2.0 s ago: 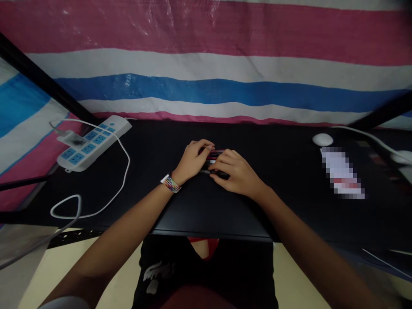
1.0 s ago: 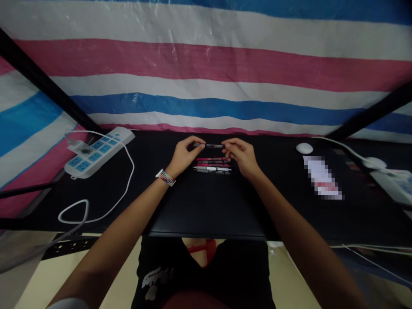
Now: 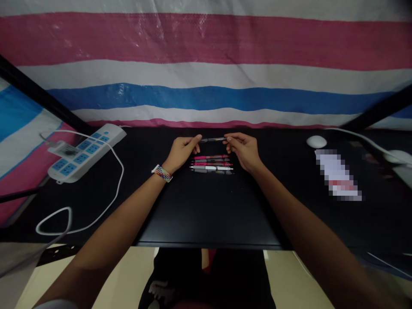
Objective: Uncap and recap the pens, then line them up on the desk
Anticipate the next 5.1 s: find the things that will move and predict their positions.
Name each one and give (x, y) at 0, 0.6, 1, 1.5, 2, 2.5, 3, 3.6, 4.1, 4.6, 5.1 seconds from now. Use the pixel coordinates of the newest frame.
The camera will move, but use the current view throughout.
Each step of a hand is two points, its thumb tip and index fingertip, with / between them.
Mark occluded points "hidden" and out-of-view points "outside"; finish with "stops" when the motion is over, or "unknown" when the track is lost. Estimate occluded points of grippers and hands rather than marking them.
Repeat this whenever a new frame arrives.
gray capped pen: (212, 140) (210, 139) (211, 138) (224, 133) (214, 136) (211, 138) (211, 137) (210, 137) (211, 137) (212, 137) (214, 135)
left hand: (202, 136)/(199, 148) (195, 129)/(190, 149) (197, 132)/(194, 141) (193, 134)/(191, 131) (194, 138)/(194, 133) (201, 140)/(198, 133) (191, 130)/(196, 133) (195, 132)/(195, 140) (198, 138)/(197, 136) stops
right hand: (225, 137)/(225, 136) (226, 135)/(224, 135) (226, 135)/(226, 134) (236, 130)/(234, 131) (227, 133)/(228, 134) (226, 136)/(225, 135) (226, 136)/(224, 135) (224, 135)/(222, 135) (225, 134)/(222, 134) (231, 129)/(221, 130) (233, 133)/(218, 132)

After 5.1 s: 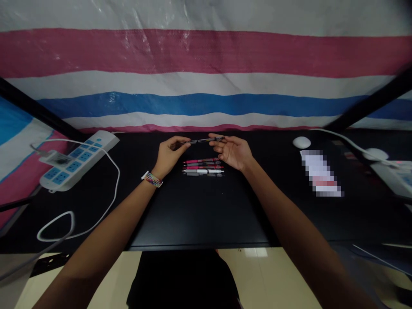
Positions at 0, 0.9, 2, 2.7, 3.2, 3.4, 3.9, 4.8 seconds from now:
right hand: (222, 137)/(209, 137) (224, 138)/(210, 132) (223, 139)/(212, 134) (221, 142)/(212, 136) (223, 141)/(213, 132) (222, 141)/(213, 134) (221, 141)/(213, 133) (222, 137)/(217, 132)

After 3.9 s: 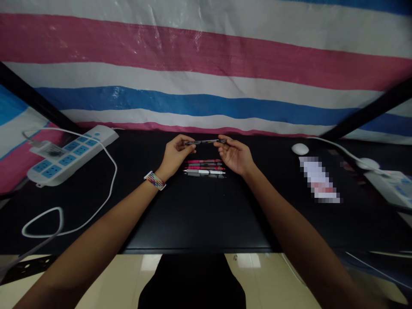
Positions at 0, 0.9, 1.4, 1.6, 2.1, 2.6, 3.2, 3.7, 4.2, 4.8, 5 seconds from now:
gray capped pen: (205, 142) (205, 141) (204, 141) (204, 140) (207, 148) (205, 157) stops
left hand: (198, 146)/(193, 142) (197, 146)/(194, 142) (197, 145)/(194, 141) (197, 145)/(194, 141) (198, 149)/(197, 148) (195, 157)/(197, 157) (197, 155)/(198, 158) (192, 147)/(197, 149) (189, 142)/(195, 151) (187, 137)/(195, 152) (188, 138)/(195, 152)
right hand: (224, 142)/(216, 135) (225, 138)/(220, 134) (224, 141)/(218, 137) (224, 140)/(215, 137) (218, 149)/(214, 146) (217, 156)/(212, 157) (217, 157)/(212, 158) (216, 151)/(213, 145) (215, 152)/(210, 151) (212, 152)/(208, 155) (213, 152)/(207, 157)

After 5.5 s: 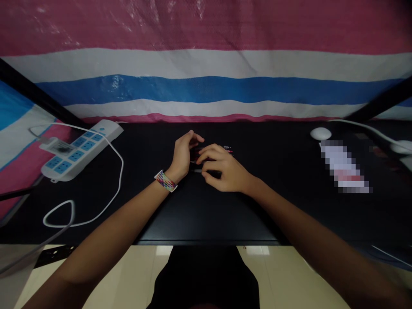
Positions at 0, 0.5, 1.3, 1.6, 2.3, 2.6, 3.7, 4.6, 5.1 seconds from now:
gray capped pen: (209, 171) (209, 174) (216, 148) (215, 142) (211, 132) (213, 134) (212, 135) (210, 137) (212, 131)
left hand: (191, 127)/(200, 141) (191, 127)/(200, 141) (208, 138)/(208, 147) (204, 138)/(204, 142) (195, 130)/(195, 132) (200, 132)/(201, 135) (199, 134)/(199, 135) (198, 133)/(193, 144) (198, 130)/(198, 132)
right hand: (203, 172)/(204, 178) (199, 176)/(198, 175) (215, 150)/(209, 147) (218, 141)/(220, 140) (226, 134)/(226, 131) (225, 135)/(226, 132) (224, 133)/(223, 132) (219, 135)/(219, 133) (228, 128)/(227, 128)

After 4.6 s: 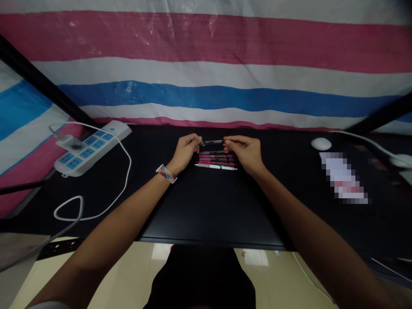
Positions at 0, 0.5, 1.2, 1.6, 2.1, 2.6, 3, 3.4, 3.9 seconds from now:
gray capped pen: (214, 142) (216, 136) (217, 136) (215, 139) (216, 136) (227, 130) (231, 130) (231, 130) (219, 136)
left hand: (203, 137)/(198, 148) (203, 134)/(203, 137) (204, 133)/(197, 135) (200, 129)/(197, 144) (198, 127)/(197, 144) (198, 133)/(198, 129) (197, 133)/(197, 128) (196, 132)/(197, 128) (202, 132)/(202, 141)
right hand: (223, 140)/(223, 138) (231, 134)/(231, 134) (232, 134)/(232, 134) (229, 137)/(229, 137) (232, 135)/(232, 135) (243, 129)/(243, 129) (244, 129)/(244, 129) (244, 128)/(245, 128) (236, 134)/(236, 132)

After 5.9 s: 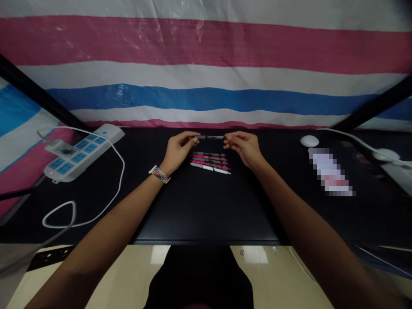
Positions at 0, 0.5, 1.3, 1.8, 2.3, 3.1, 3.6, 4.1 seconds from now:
right hand: (225, 135)/(226, 136) (232, 134)/(223, 130) (233, 133)/(226, 128) (235, 131)/(227, 128) (232, 133)/(226, 128) (233, 131)/(227, 126) stops

